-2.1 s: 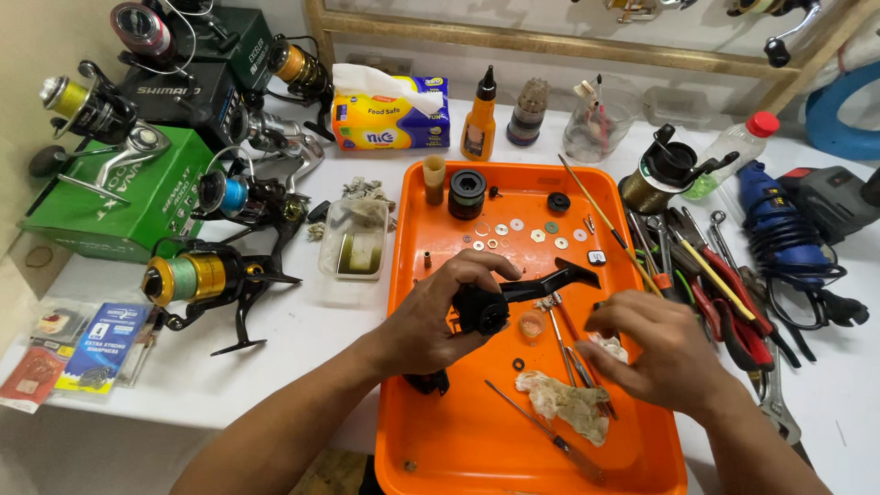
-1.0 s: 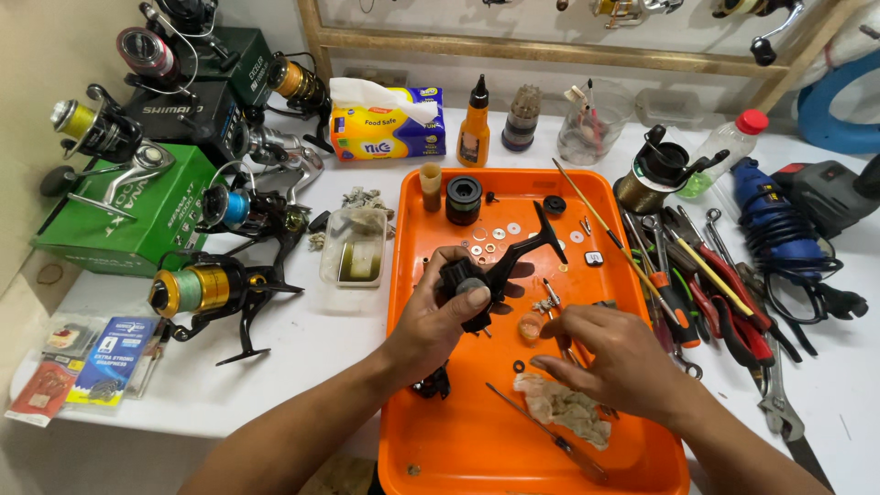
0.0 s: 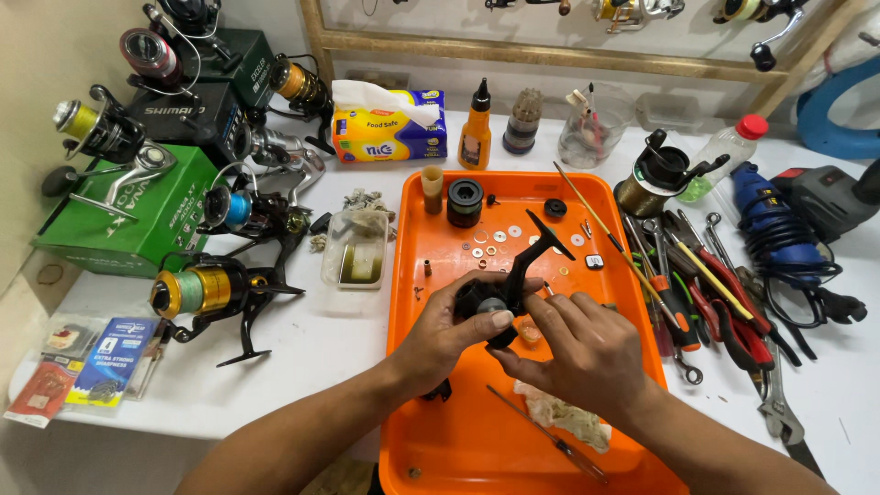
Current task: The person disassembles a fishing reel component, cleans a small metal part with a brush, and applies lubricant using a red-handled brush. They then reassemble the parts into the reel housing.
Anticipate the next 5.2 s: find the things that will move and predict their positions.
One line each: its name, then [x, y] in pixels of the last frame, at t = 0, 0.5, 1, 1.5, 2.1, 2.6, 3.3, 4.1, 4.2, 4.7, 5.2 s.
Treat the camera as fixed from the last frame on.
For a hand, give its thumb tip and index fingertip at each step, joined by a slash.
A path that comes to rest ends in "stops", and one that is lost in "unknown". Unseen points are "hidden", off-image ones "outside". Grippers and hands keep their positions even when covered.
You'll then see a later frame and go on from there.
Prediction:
black reel housing: [498, 301] [511, 307] [505, 316] [501, 315] [502, 305] [508, 314] [498, 308] [515, 315] stops
left hand: [508, 316]/[520, 287] [493, 290]/[519, 320] [500, 300]/[492, 319] [500, 304]/[497, 314] [501, 299]/[506, 292] [505, 308]/[511, 310] [504, 316]/[504, 300] [500, 301]/[533, 273] [499, 302]/[528, 274] [527, 348]/[525, 295] [529, 351]/[533, 294]
right hand: [491, 344]/[532, 301] [509, 346]/[532, 307] [503, 356]/[531, 319] [501, 364]/[531, 319] [505, 362]/[528, 300] [504, 362]/[531, 316] [557, 312]/[575, 277] [564, 273]/[578, 243] [560, 294]/[568, 272] [575, 271]/[590, 241] [600, 292]/[584, 268]

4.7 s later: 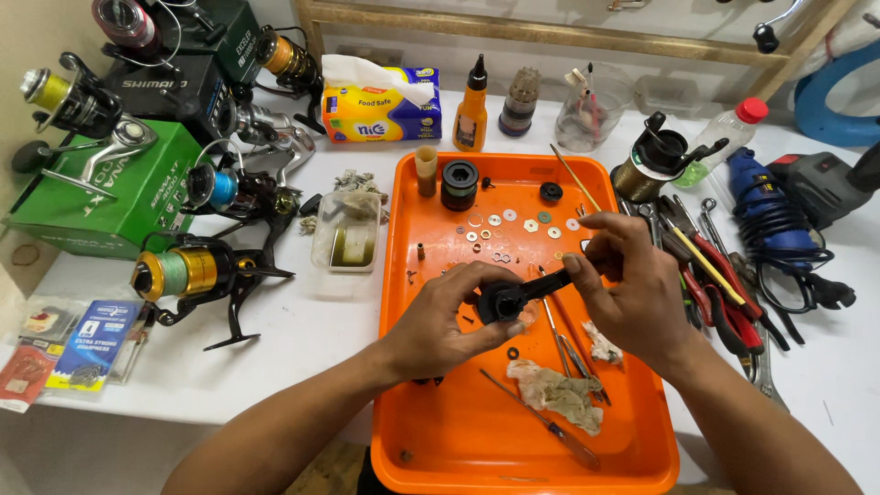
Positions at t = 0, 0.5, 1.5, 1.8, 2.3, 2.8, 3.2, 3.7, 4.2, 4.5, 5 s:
black reel housing: [509, 298] [515, 303] [512, 304] [495, 269] [445, 235] [446, 245] [457, 270] [475, 378] stops
brass pinion gear: [421, 252] [421, 252] [421, 252] [421, 252] [421, 252] [421, 252] [421, 252] [421, 252] [437, 252] [447, 252] [495, 309]
left hand: [523, 332]/[521, 279] [525, 335]/[530, 277] [524, 331]/[531, 277] [503, 295]/[508, 251] [441, 231]/[457, 212] [436, 222]/[463, 215] [456, 236]/[478, 237] [423, 255]/[416, 224] [419, 244]/[414, 237] [445, 257]/[448, 252] [498, 306]/[500, 304]
right hand: [573, 255]/[589, 224] [599, 275]/[582, 251] [603, 275]/[584, 251] [634, 268]/[643, 213] [543, 378]/[564, 382] [525, 279]/[522, 249] [526, 268]/[522, 260] [516, 379]/[536, 371] [526, 372]/[530, 341] [606, 273]/[603, 266] [548, 323]/[570, 327]

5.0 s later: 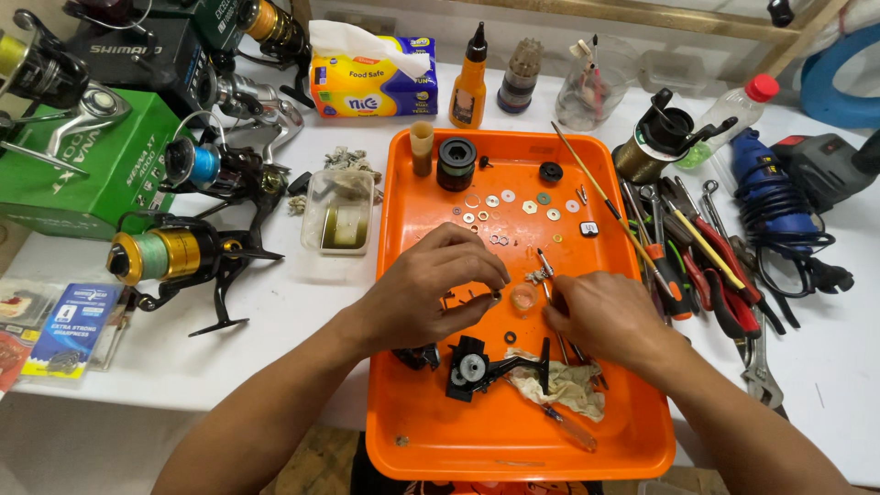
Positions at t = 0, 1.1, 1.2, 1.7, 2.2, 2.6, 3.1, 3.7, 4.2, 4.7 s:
steel reel shaft: [557, 327] [633, 280] [616, 281] [561, 298] [520, 290] [520, 294] [552, 280] [601, 278] [574, 345] [567, 338]
left hand: [498, 292]/[501, 289] [503, 295]/[503, 289] [503, 296]/[504, 287] [505, 299]/[511, 289] [504, 296]/[512, 287] [512, 305]/[510, 287] [508, 295]/[518, 294] [505, 290]/[501, 276] [504, 285]/[507, 285] [508, 290]/[511, 290]
right hand: [546, 308]/[569, 311] [664, 268]/[676, 258] [653, 268]/[664, 257] [609, 282]/[621, 275] [557, 280]/[546, 272] [554, 281]/[546, 271] [580, 265]/[573, 257] [614, 243]/[614, 243] [554, 301]/[575, 304] [552, 297]/[577, 306]

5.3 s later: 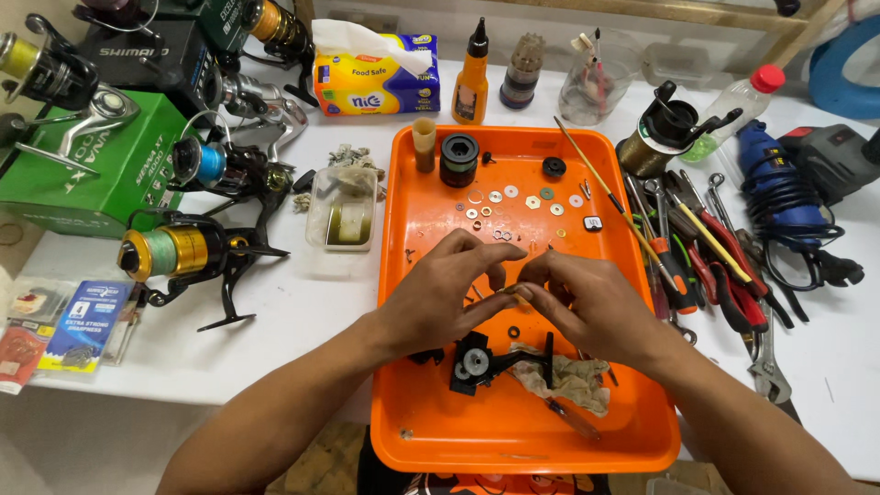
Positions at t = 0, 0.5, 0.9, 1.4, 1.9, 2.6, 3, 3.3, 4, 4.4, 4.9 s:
brass pinion gear: [512, 290] [528, 270] [520, 292] [508, 280] [512, 279] [468, 231] [433, 209] [464, 246] [490, 288] [498, 292] [481, 247]
red-handled brush: [568, 320] [568, 320] [568, 320] [568, 320] [568, 320] [568, 320] [568, 320] [568, 320] [595, 240] [638, 240] [574, 259]
left hand: [513, 294]/[523, 250] [498, 269]/[484, 276] [518, 296]/[523, 281] [507, 280]/[506, 277] [511, 281]/[515, 271] [457, 225]/[450, 238] [420, 197]/[416, 211] [460, 238]/[452, 247] [489, 283]/[478, 283] [495, 282]/[491, 284] [478, 245]/[477, 241]
right hand: [525, 287]/[523, 283] [547, 263]/[536, 260] [538, 278]/[520, 282] [532, 278]/[519, 268] [531, 270]/[516, 280] [634, 189]/[631, 187] [616, 198]/[625, 210] [580, 266]/[580, 261] [602, 242]/[606, 244] [626, 238]/[607, 242] [555, 278]/[530, 261]

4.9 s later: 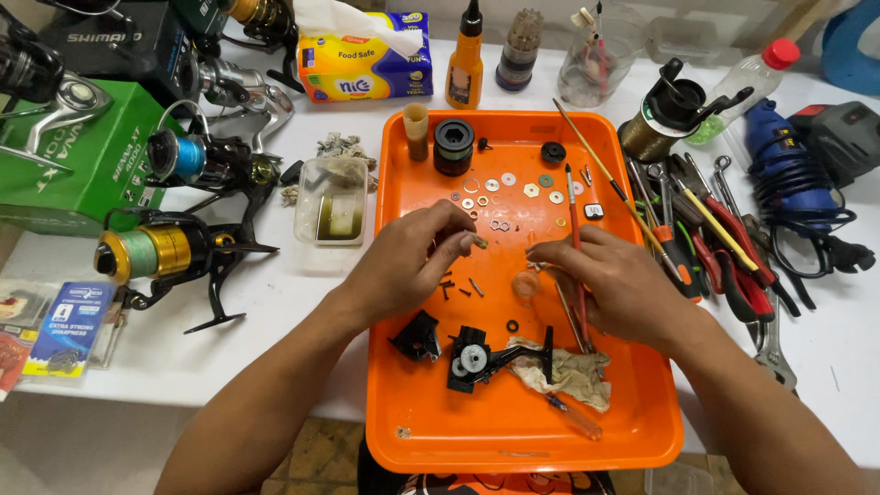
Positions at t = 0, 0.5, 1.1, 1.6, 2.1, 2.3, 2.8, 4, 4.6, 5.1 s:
brass pinion gear: [477, 241] [480, 236] [493, 259] [504, 278] [507, 283] [506, 284] [504, 282] [496, 247] stops
red-handled brush: [577, 268] [558, 264] [535, 299] [532, 316] [525, 334] [515, 350] [517, 346] [618, 306] [612, 266] [648, 286]
small translucent grease cup: [524, 285] [526, 283] [481, 313] [487, 314] [492, 315] [487, 318] [486, 314] [484, 271] [485, 273] [486, 278]
left hand: [474, 238]/[473, 234] [474, 232]/[474, 233] [496, 264]/[489, 280] [500, 268]/[493, 281] [500, 264]/[494, 284] [502, 270]/[496, 290] [499, 266]/[495, 287] [476, 240]/[486, 238] stops
right hand: [555, 270]/[529, 253] [537, 291]/[514, 259] [509, 320]/[468, 308] [506, 320]/[469, 312] [504, 336]/[468, 325] [500, 348]/[463, 332] [502, 347]/[461, 327] [558, 288]/[538, 296] [582, 251]/[552, 273] [608, 269]/[586, 269]

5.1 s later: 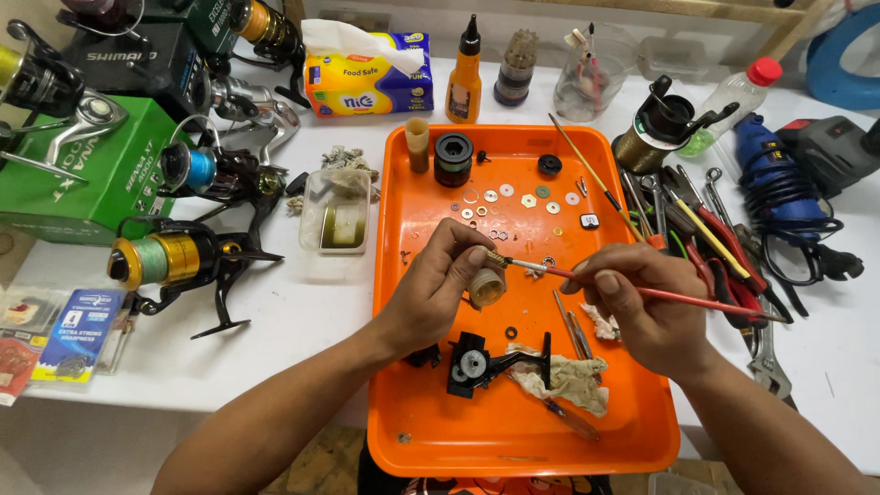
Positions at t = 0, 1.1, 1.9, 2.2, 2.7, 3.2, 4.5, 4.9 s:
brass pinion gear: [494, 258] [499, 264] [502, 269] [509, 275] [525, 277] [529, 279] [508, 257] [515, 265]
red-handled brush: [639, 292] [641, 303] [631, 281] [574, 286] [592, 286] [596, 284] [609, 348] [611, 345]
small translucent grease cup: [485, 286] [487, 292] [490, 298] [496, 307] [499, 316] [501, 322] [498, 294] [498, 293]
left hand: [475, 248]/[486, 247] [481, 259]/[493, 256] [482, 260]/[499, 254] [489, 265]/[505, 261] [502, 276]/[510, 267] [506, 285]/[517, 283] [494, 262]/[502, 258] [500, 271]/[508, 262]
right hand: [601, 275]/[581, 276] [599, 286]/[583, 285] [603, 272]/[567, 256] [524, 290]/[521, 273] [541, 282]/[534, 269] [547, 283]/[540, 269] [562, 327]/[531, 318] [552, 324]/[537, 324]

